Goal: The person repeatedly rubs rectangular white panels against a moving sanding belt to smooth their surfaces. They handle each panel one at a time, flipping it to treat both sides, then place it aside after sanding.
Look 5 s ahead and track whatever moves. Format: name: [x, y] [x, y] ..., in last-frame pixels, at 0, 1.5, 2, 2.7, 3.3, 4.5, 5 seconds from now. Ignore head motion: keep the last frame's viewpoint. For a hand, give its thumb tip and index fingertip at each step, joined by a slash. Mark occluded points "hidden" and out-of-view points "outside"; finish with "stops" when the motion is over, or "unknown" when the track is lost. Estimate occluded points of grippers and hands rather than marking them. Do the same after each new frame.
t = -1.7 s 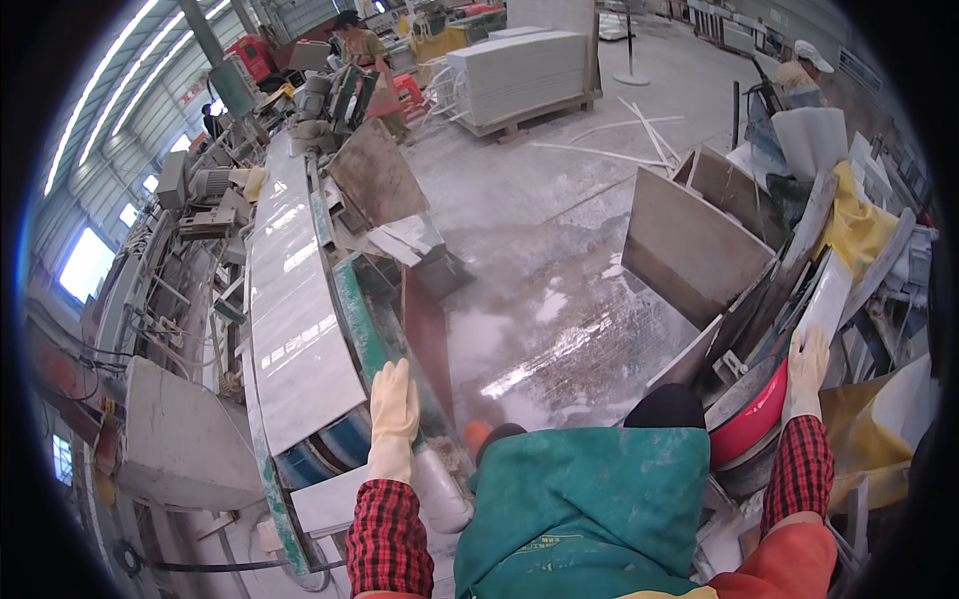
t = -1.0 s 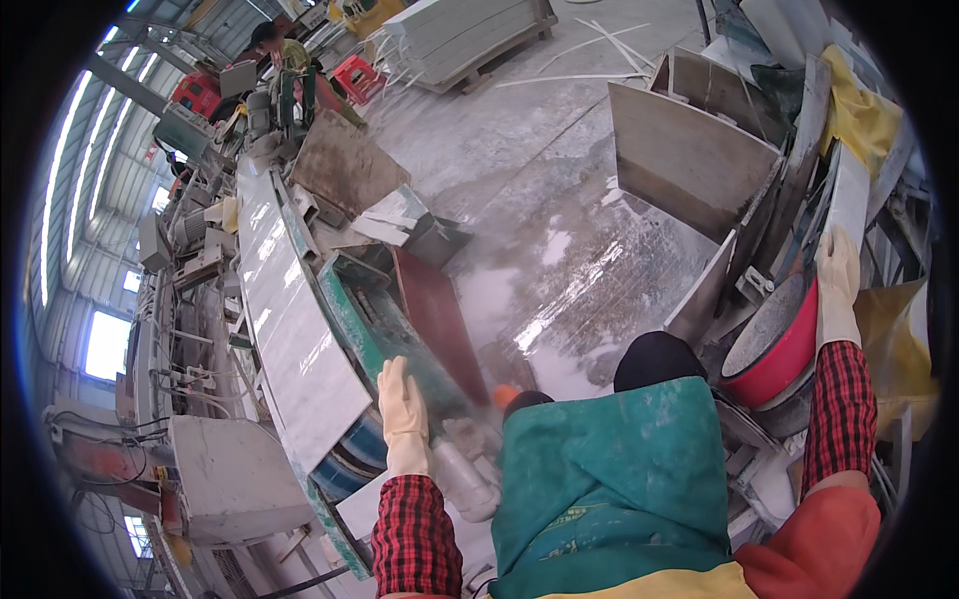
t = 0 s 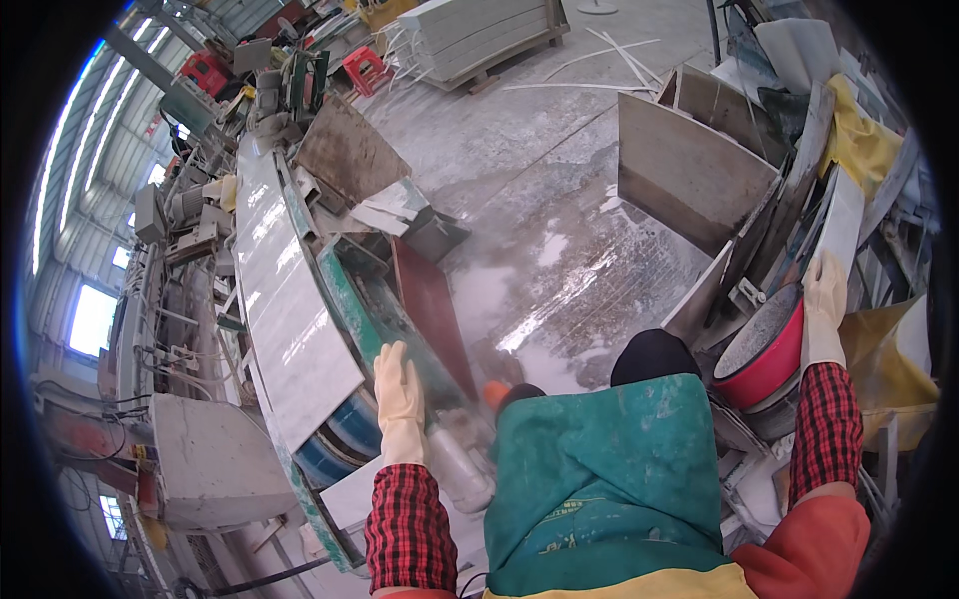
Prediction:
white rectangular stone panel: [838, 232] [838, 232] [838, 232] [838, 232] [832, 241] [668, 221] [579, 252]
left hand: [407, 364]/[400, 346] [413, 361]/[402, 344] [413, 360]/[404, 343] [413, 359]/[404, 343] [414, 358]/[405, 342] [410, 359]/[406, 346] [456, 329]/[452, 311]
right hand: [818, 260]/[828, 250] [812, 274]/[820, 266] [809, 281]/[815, 272] [804, 292]/[810, 280] [789, 294]/[813, 281] [661, 220]/[661, 225] [598, 288]/[598, 260]

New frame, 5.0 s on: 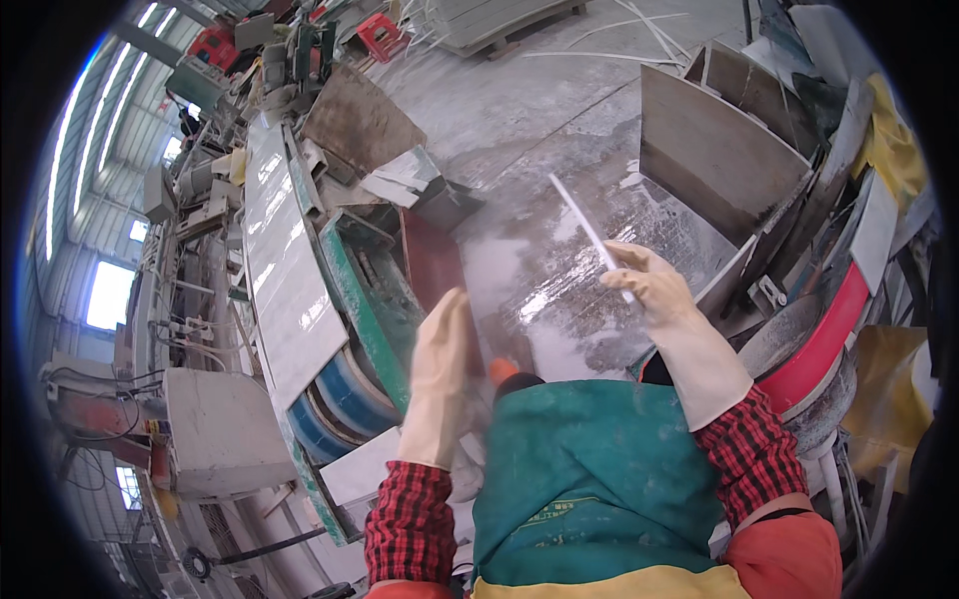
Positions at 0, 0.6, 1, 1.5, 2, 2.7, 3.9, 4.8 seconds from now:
white rectangular stone panel: [590, 237] [514, 242] [337, 362] [333, 391] [331, 381] [329, 382] [315, 370] [315, 370]
left hand: [454, 314]/[452, 294] [516, 257]/[518, 242] [332, 384]/[331, 372] [337, 408]/[332, 400] [329, 395]/[331, 389] [324, 393]/[328, 387] [414, 334]/[395, 309] [408, 338]/[388, 319]
right hand: [605, 282]/[608, 248] [584, 313]/[576, 253] [599, 275]/[602, 223] [588, 283]/[587, 242] [595, 278]/[594, 242] [603, 278]/[602, 240] [827, 267]/[845, 251] [827, 278]/[841, 264]

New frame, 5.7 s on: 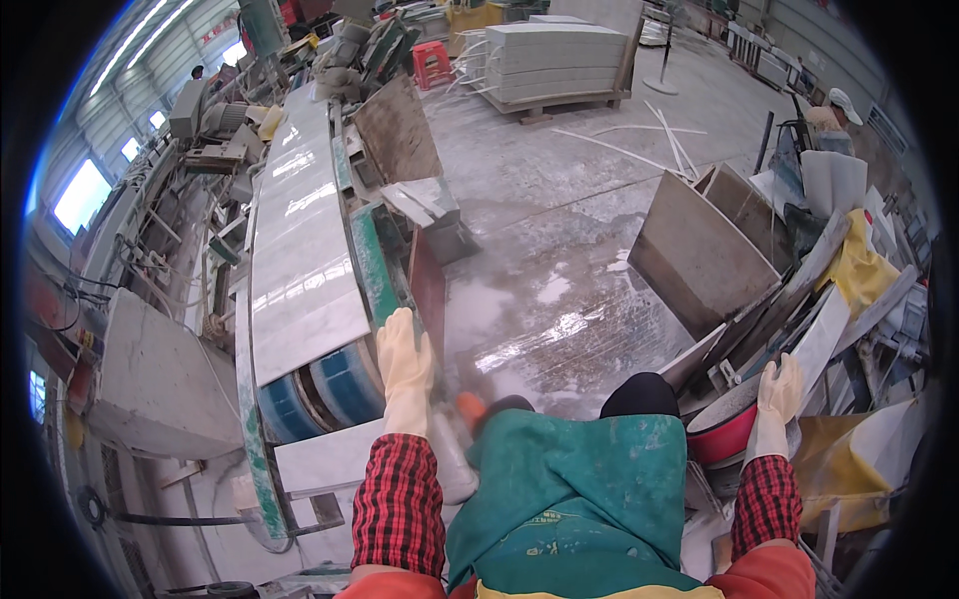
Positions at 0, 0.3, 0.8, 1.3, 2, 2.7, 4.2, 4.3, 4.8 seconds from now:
white rectangular stone panel: [817, 343] [817, 343] [809, 343] [767, 289] [610, 310] [477, 285] [314, 364] stops
left hand: [423, 336]/[410, 311] [424, 335]/[411, 311] [430, 331]/[418, 311] [424, 332]/[413, 314] [436, 331]/[431, 304] [454, 290]/[456, 277] [308, 365]/[319, 367] stops
right hand: [776, 365]/[787, 355] [773, 368]/[785, 357] [778, 383]/[804, 370] [770, 291]/[768, 292] [610, 323]/[609, 318] [613, 301]/[618, 270] [589, 314]/[587, 294] stops

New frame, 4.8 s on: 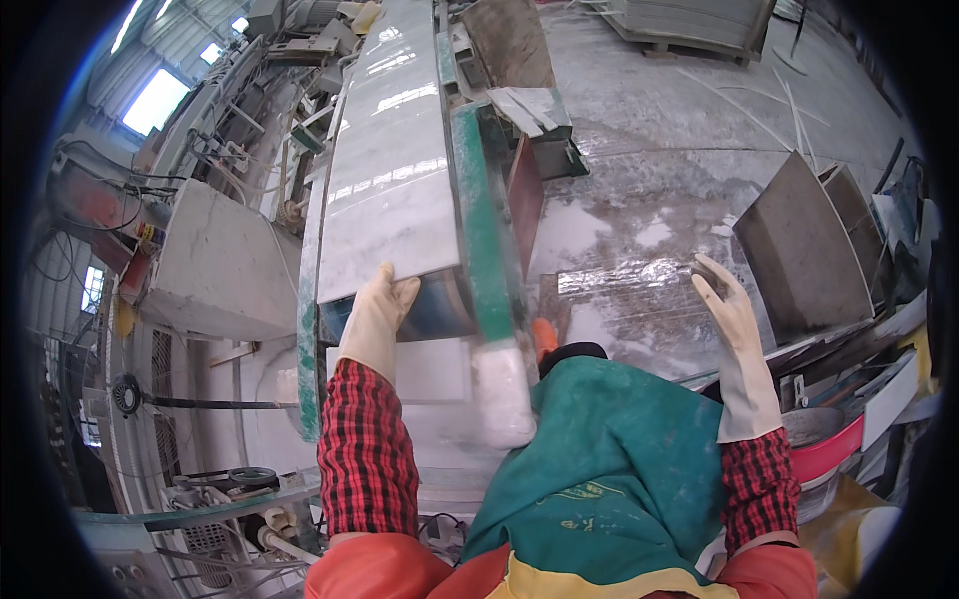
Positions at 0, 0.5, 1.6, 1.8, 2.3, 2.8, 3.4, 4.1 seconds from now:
white rectangular stone panel: [388, 262] [389, 255] [388, 239] stops
left hand: [385, 264]/[396, 267] [369, 275]/[377, 301] [501, 257]/[490, 225] [504, 258]/[494, 227] [508, 259]/[499, 229] [509, 258]/[499, 227] [510, 257]/[501, 229] [514, 258]/[506, 230]
right hand: [697, 281]/[698, 259] [782, 288]/[786, 270] [861, 402]/[873, 406] [860, 403]/[872, 407] [856, 404]/[869, 407] [854, 407]/[866, 410] [850, 410]/[859, 414] [845, 418]/[854, 418]

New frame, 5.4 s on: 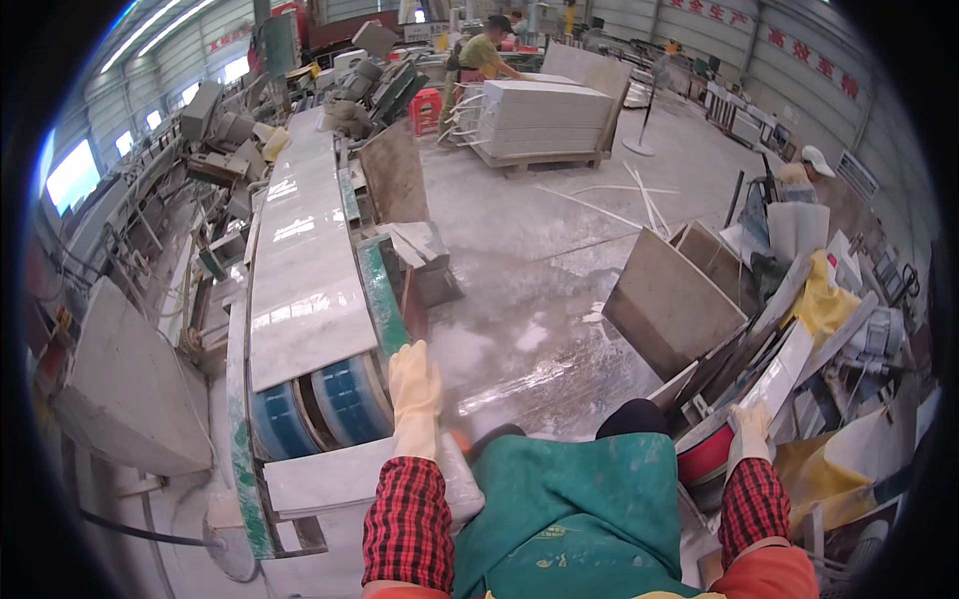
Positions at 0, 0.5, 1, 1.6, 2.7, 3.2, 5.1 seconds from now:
white rectangular stone panel: [776, 377] [759, 307] [603, 347] [569, 324] [318, 388] [310, 381] [316, 359]
left hand: [433, 366]/[423, 343] [430, 363]/[427, 354] [424, 370]/[419, 347] [554, 325]/[552, 327] [302, 407]/[301, 402] [296, 396]/[296, 393] [350, 362]/[344, 354]
right hand: [733, 410]/[760, 399] [751, 338]/[757, 321] [611, 355]/[608, 347] [583, 382]/[580, 338] [592, 349]/[592, 329] [593, 349]/[591, 330] [740, 358]/[753, 345]

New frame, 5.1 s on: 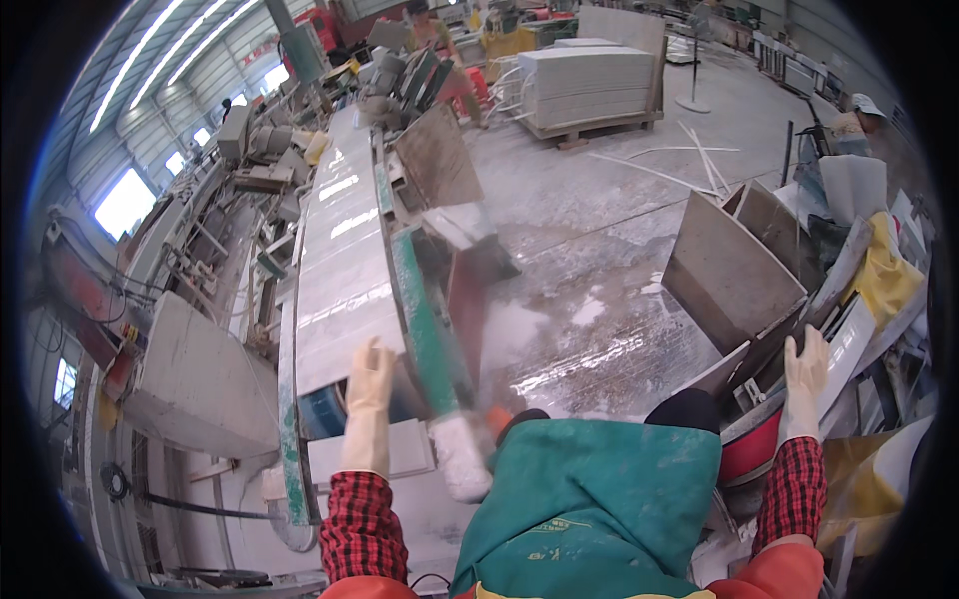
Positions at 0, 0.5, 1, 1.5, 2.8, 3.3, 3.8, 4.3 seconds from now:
white rectangular stone panel: [844, 352] [844, 352] [844, 352] [844, 352] [836, 366] [862, 361] [682, 304] [636, 315]
left hand: [389, 347]/[386, 340] [449, 351]/[441, 329] [446, 349]/[442, 329] [447, 347]/[447, 328] [449, 344]/[448, 331] [456, 345]/[456, 330] [448, 347]/[450, 332] [508, 332]/[505, 312]
right hand: [797, 344]/[813, 330] [808, 377]/[823, 365] [809, 376]/[822, 367] [808, 379]/[814, 376] [799, 395]/[821, 386] [817, 375]/[838, 364] [692, 306]/[693, 299] [638, 330]/[643, 315]

